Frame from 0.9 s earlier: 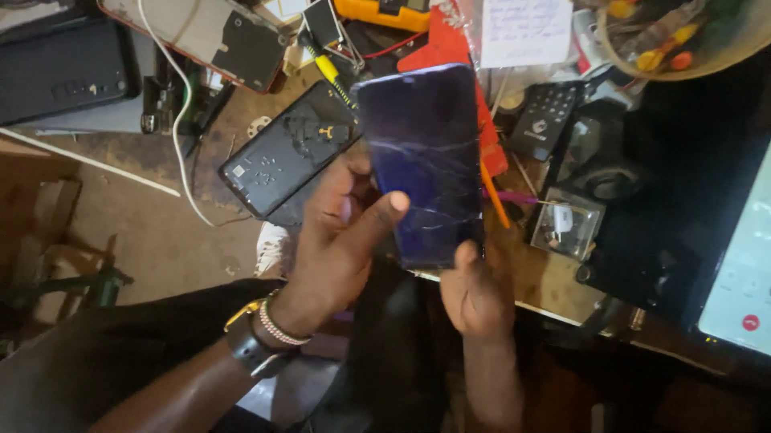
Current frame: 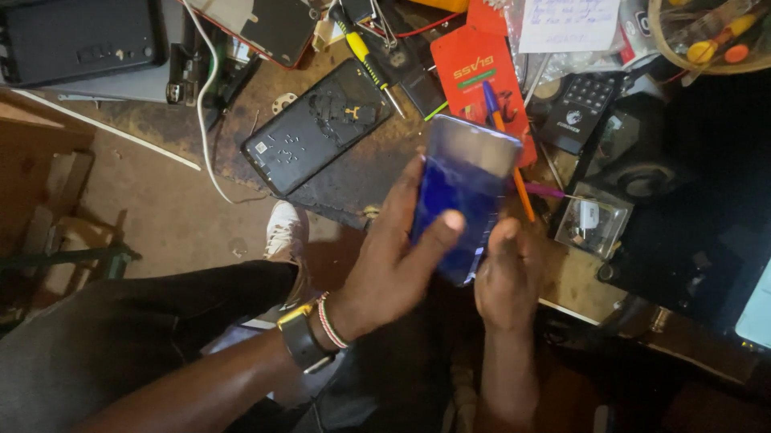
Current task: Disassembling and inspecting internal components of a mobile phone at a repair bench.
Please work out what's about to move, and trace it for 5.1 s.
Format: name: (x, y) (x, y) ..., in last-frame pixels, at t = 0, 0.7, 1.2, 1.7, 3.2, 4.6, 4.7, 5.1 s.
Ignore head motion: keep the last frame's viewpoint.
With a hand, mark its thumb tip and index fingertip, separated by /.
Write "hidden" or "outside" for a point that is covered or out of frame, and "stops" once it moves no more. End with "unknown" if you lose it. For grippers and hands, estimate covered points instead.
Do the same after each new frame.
opened Samsung smartphone: (464, 200) (437, 203) (428, 199) (432, 193) (452, 202) (461, 198) stops
left hand: (452, 223)/(419, 156) (396, 152)/(474, 160) (401, 144)/(470, 169) (451, 203)/(457, 178) (449, 221)/(463, 198) (427, 189)/(466, 174) (426, 188)/(465, 172) (431, 191)/(454, 172)
right hand: (511, 226)/(462, 199) (477, 217)/(468, 198) (468, 228)/(458, 186) (442, 247)/(470, 164) (453, 242)/(477, 178) (474, 239)/(487, 178) (473, 240)/(486, 179) (458, 239)/(481, 169)

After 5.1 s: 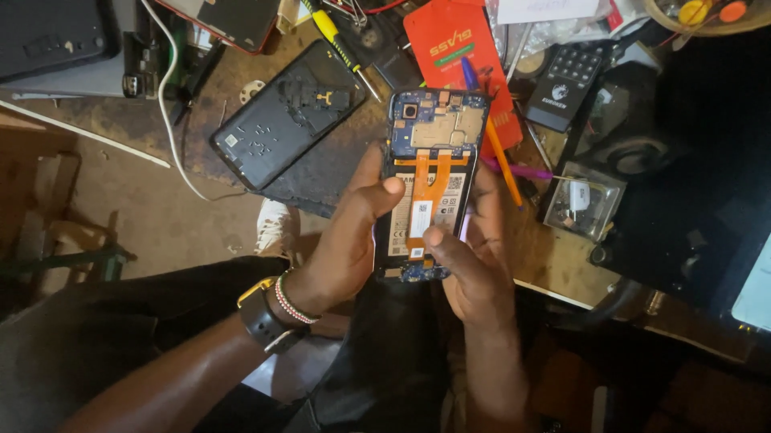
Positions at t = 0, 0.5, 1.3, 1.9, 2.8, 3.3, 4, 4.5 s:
opened Samsung smartphone: (431, 185) (431, 183) (463, 179) (456, 182) (455, 180) (465, 178) stops
left hand: (399, 182)/(427, 160) (400, 180)/(426, 179) (452, 215)/(444, 192) (444, 214)/(430, 205) (443, 212)/(441, 194) (453, 224)/(454, 190) (449, 223)/(450, 187) (447, 222)/(446, 201)
right hand: (433, 232)/(459, 155) (429, 230)/(452, 157) (479, 212)/(485, 159) (486, 214)/(474, 159) (465, 215)/(475, 166) (476, 211)/(480, 169) (485, 211)/(479, 168) (489, 215)/(482, 176)

